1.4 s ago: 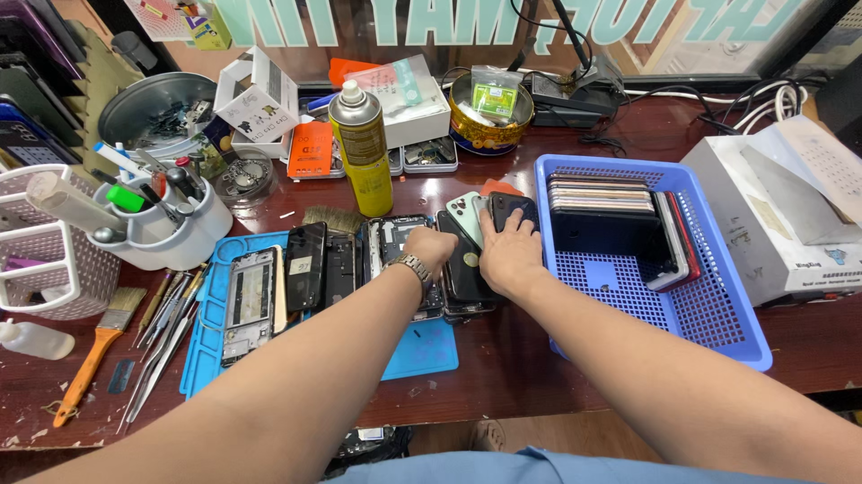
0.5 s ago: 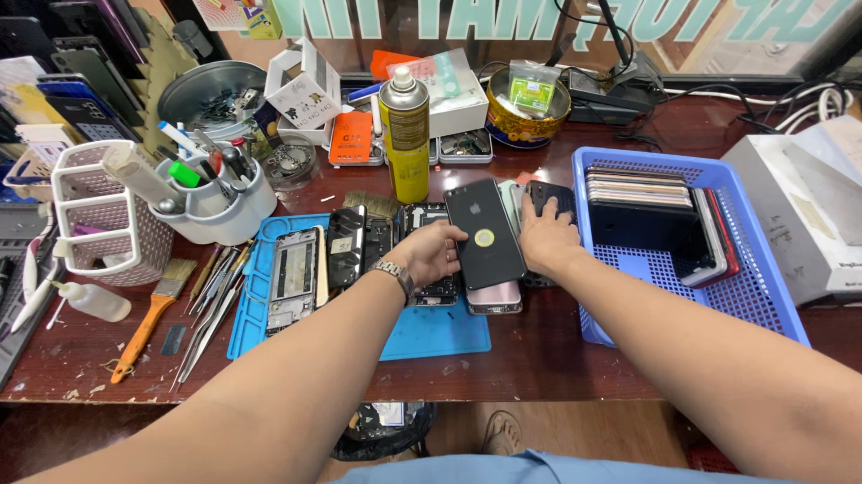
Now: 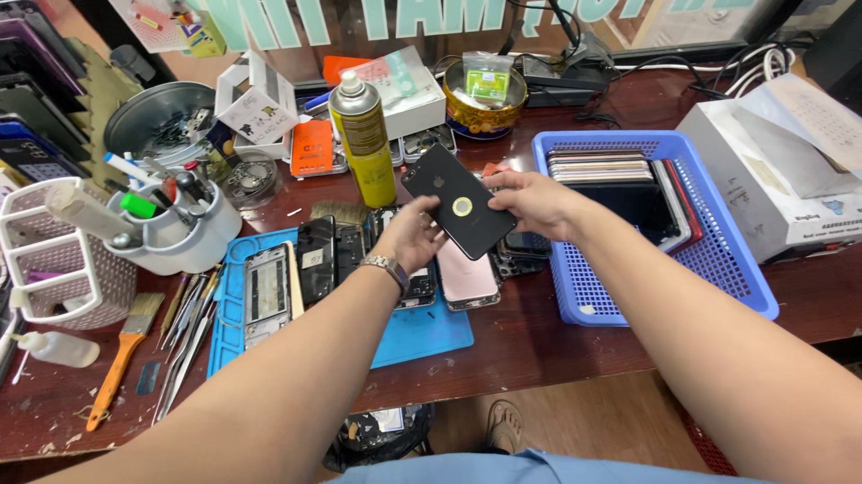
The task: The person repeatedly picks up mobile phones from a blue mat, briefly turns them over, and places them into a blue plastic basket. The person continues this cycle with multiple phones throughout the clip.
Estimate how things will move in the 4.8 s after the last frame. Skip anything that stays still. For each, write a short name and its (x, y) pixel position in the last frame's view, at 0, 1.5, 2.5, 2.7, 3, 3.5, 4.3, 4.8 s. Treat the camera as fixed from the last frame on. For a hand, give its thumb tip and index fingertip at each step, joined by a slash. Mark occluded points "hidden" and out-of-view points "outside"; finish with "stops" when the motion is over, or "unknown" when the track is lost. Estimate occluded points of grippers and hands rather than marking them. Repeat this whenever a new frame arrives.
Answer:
black phone with round gold sticker: (458, 202) (642, 206) (626, 203) (625, 202) (631, 202) (607, 209) stops
left hand: (435, 199)/(440, 198) (606, 240)/(602, 188) (581, 192)/(596, 148) (578, 202)/(593, 155) (598, 196)/(611, 154) (542, 177)/(528, 142) (453, 230)/(439, 236) (461, 230)/(463, 240)
right hand: (490, 202)/(475, 189) (665, 206)/(668, 167) (642, 218)/(636, 154) (640, 212)/(638, 153) (639, 216)/(637, 151) (593, 159)/(603, 116) (472, 245)/(482, 247) (471, 247)/(473, 258)

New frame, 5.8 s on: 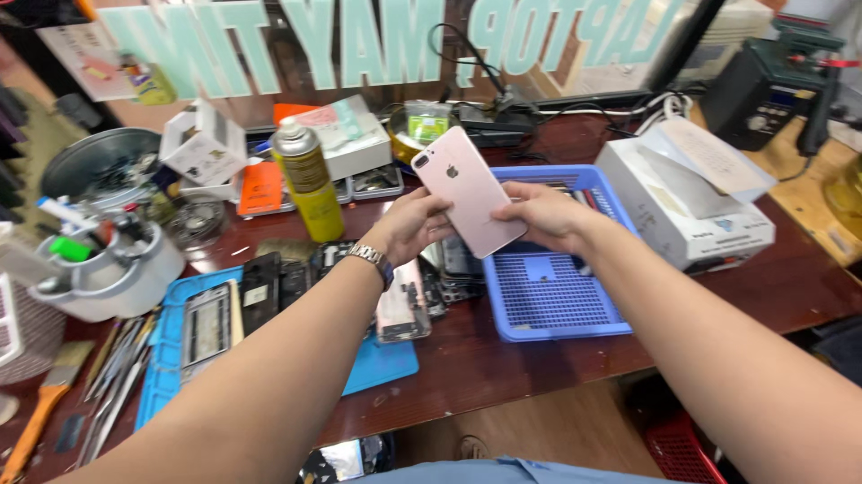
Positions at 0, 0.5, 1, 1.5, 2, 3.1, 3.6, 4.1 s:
pink dual-camera phone: (469, 191) (548, 234) (549, 234) (530, 236) stops
pink dual-camera phone housing: (403, 304) (403, 304) (403, 304) (403, 304) (403, 293) (380, 283) (402, 259) (498, 199)
left hand: (446, 202)/(452, 189) (517, 225)/(522, 215) (518, 224)/(519, 220) (457, 190)/(444, 183) (393, 275)/(390, 268) (387, 269)/(392, 271) (386, 248)/(408, 235) (476, 196)/(489, 196)
right hand: (496, 212)/(481, 201) (583, 232)/(573, 229) (586, 229)/(582, 211) (529, 198)/(536, 186) (416, 276)/(411, 282) (379, 291)/(379, 279) (425, 210)/(417, 202) (556, 150)/(558, 132)

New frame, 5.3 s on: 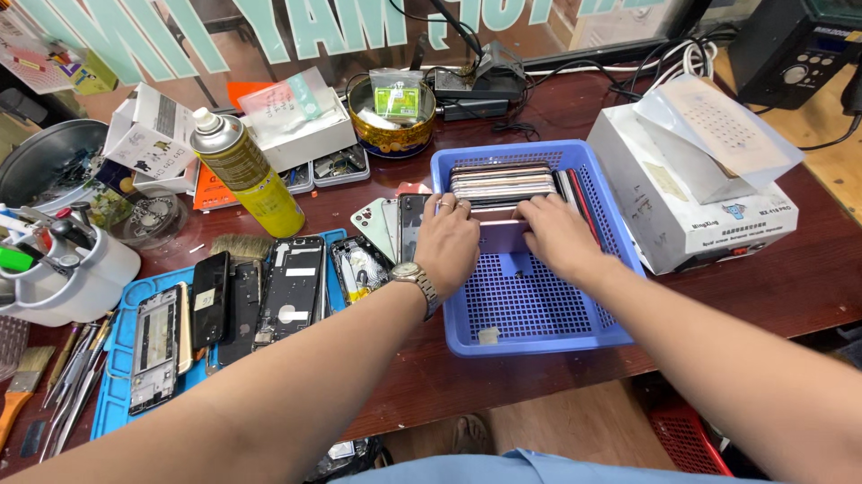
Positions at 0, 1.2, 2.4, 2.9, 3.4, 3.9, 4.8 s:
open black phone with yellow tape: (361, 269) (361, 269) (344, 281) (342, 250) (268, 268) (245, 282) (236, 272)
left hand: (469, 245)/(467, 232) (345, 226)/(331, 216) (337, 274)/(350, 273) (346, 287)/(335, 290) (240, 215)/(302, 229) (203, 233)/(269, 238) (199, 222)/(261, 232)
right hand: (529, 239)/(522, 221) (444, 209)/(452, 156) (355, 298)/(375, 276) (375, 267)/(374, 268) (277, 293)/(291, 268) (347, 297)/(344, 268) (292, 282)/(311, 268)

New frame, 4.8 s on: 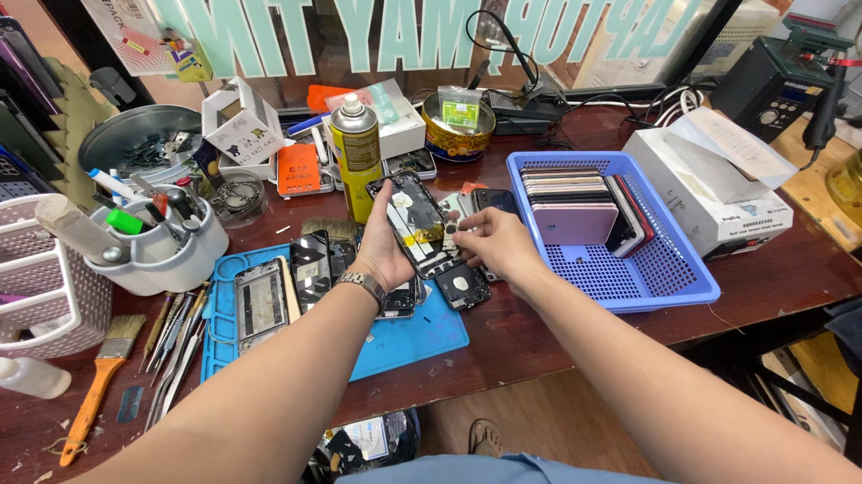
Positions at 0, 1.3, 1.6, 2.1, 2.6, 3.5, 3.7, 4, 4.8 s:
open black phone with yellow tape: (418, 223) (596, 211) (617, 228) (616, 217) (620, 217) (601, 220) (597, 220) (581, 220) (581, 220)
left hand: (388, 179)/(435, 192) (538, 172)/(511, 164) (588, 241)/(575, 230) (561, 210)/(560, 212) (557, 218)/(562, 198) (569, 223)/(585, 187) (571, 223)/(587, 185) (574, 210)/(579, 169) (437, 242)/(432, 248)
right hand: (456, 237)/(463, 229) (655, 224)/(630, 206) (649, 235)/(621, 224) (632, 220)/(624, 202) (631, 231)/(631, 199) (572, 225)/(564, 221) (578, 218)/(567, 220) (578, 215)/(568, 224) (467, 247)/(470, 240)

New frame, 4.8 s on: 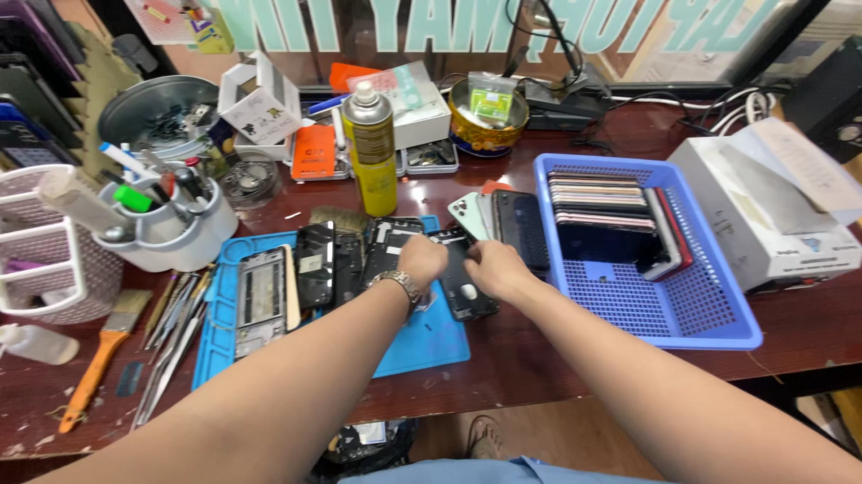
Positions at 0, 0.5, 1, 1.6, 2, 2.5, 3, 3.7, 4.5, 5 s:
matte black phone housing: (391, 251) (392, 276) (384, 276) (382, 223) (460, 195) (562, 191) (635, 249) (622, 254) (606, 254) (606, 254)
pale rose-gold phone housing: hidden hidden hidden (386, 277) (386, 277) (386, 277) (386, 277) (386, 277) (404, 269) (391, 266)
left hand: (437, 250)/(432, 255) (407, 257)/(374, 226) (406, 289)/(362, 223) (348, 193)/(388, 203) (405, 178)/(438, 185) (518, 193)/(532, 179) (592, 245)/(592, 236) (572, 233)/(582, 217) (410, 256)/(370, 237) (404, 269)/(356, 238)
right hand: (466, 262)/(471, 254) (424, 272)/(427, 257) (417, 270)/(412, 258) (437, 187)/(427, 175) (521, 177)/(514, 162) (601, 197)/(609, 180) (675, 256)/(673, 243) (658, 254)/(668, 236) (476, 243)/(472, 234) (432, 265)/(430, 256)

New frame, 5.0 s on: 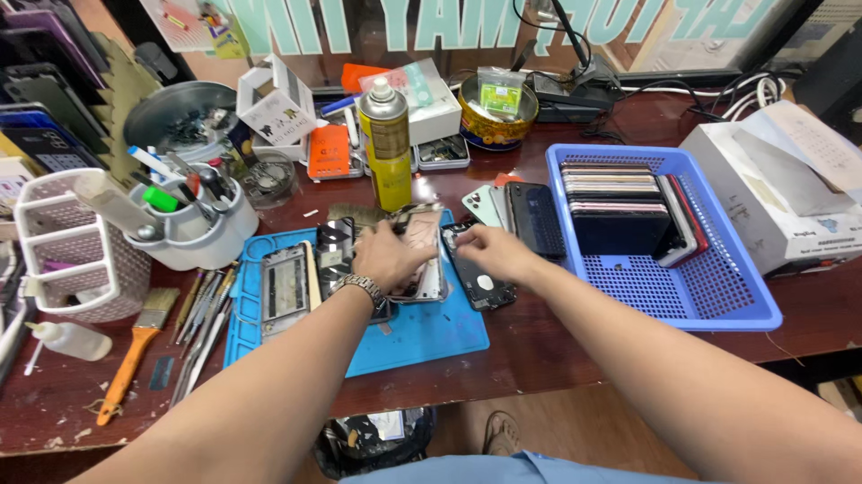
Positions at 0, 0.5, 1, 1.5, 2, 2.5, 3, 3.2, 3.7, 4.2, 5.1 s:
pale rose-gold phone housing: (420, 255) (469, 201) (517, 188) (583, 191) (663, 225) (669, 250) (669, 238) (653, 239) (639, 236) stops
white phone housing: hidden (431, 260) (431, 260) (431, 260) (431, 260) (431, 260) (431, 260) (431, 260) (431, 260) (422, 256) (460, 212)
left hand: (435, 256)/(387, 228) (440, 202)/(407, 184) (457, 173)/(477, 180) (531, 175)/(534, 153) (611, 213)/(615, 204) (605, 231)/(607, 229) (609, 220)/(618, 195) (598, 215)/(598, 191) (448, 219)/(434, 206) (408, 246)/(393, 244) (461, 193)/(474, 203)
right hand: (461, 254)/(459, 246) (514, 184)/(501, 186) (581, 191)/(570, 178) (655, 196)/(639, 175) (722, 220)/(716, 204) (699, 248)/(701, 241) (681, 233)/(692, 205) (625, 217)/(630, 188) (494, 221)/(500, 200) (461, 244)/(455, 246) (499, 160)/(492, 139)

